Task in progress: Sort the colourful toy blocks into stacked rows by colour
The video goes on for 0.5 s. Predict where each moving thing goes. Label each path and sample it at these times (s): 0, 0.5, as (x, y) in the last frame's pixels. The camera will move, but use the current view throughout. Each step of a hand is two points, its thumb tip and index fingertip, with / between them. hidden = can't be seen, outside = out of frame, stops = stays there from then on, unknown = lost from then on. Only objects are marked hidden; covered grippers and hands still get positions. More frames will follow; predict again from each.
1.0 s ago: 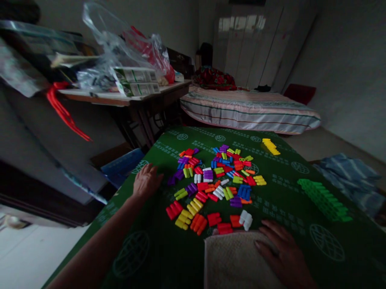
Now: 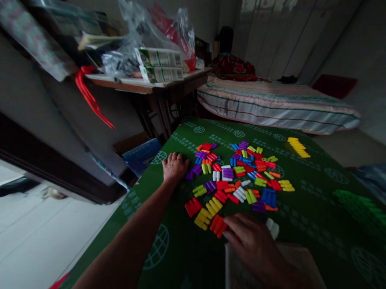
right hand: (230, 227)/(223, 228) (224, 207)/(215, 205)

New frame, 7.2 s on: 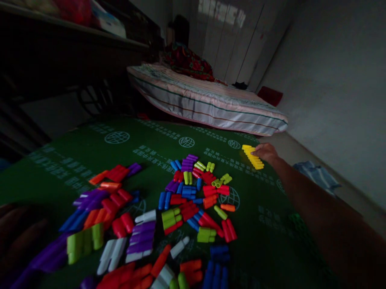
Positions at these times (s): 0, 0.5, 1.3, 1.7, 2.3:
right hand: (251, 154)/(254, 153) (252, 154)/(254, 153) (250, 151)/(251, 153) outside unknown

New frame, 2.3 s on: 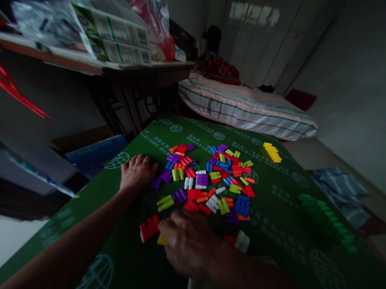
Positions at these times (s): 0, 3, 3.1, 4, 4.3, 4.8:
yellow toy block: (164, 237) (274, 157) stops
right hand: (172, 243)/(167, 232) (275, 152)/(275, 154) (269, 156)/(267, 157) (207, 213)/(205, 205) (208, 227)/(207, 219) (240, 218)/(235, 215)

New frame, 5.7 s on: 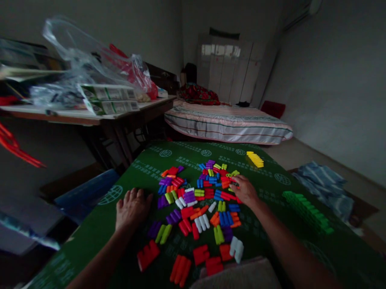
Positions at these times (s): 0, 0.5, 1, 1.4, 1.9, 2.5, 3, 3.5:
small lime green block: (228, 176) (226, 177) (224, 178) (229, 178) (242, 183) (245, 187) (242, 186) (242, 186)
right hand: (231, 186)/(230, 179) (228, 186)/(226, 183) (224, 179)/(222, 177) (228, 180)/(224, 176) (243, 185)/(240, 180) (243, 188)/(240, 185) (197, 194)/(194, 193) (175, 199)/(171, 199)

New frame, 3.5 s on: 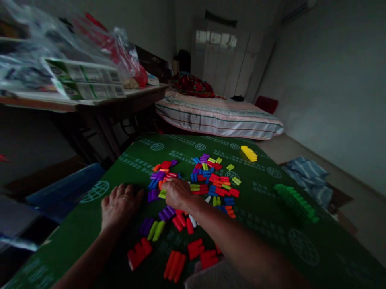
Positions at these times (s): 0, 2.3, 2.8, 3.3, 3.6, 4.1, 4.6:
wide lime green block cluster: (163, 193) (258, 163) (259, 162) (260, 163) (261, 166) stops
right hand: (170, 193)/(166, 193) (258, 166)/(262, 159) (257, 165)/(262, 159) (259, 164)/(260, 160) (235, 193)/(232, 192) (201, 232)/(199, 233) (156, 250)/(155, 247)

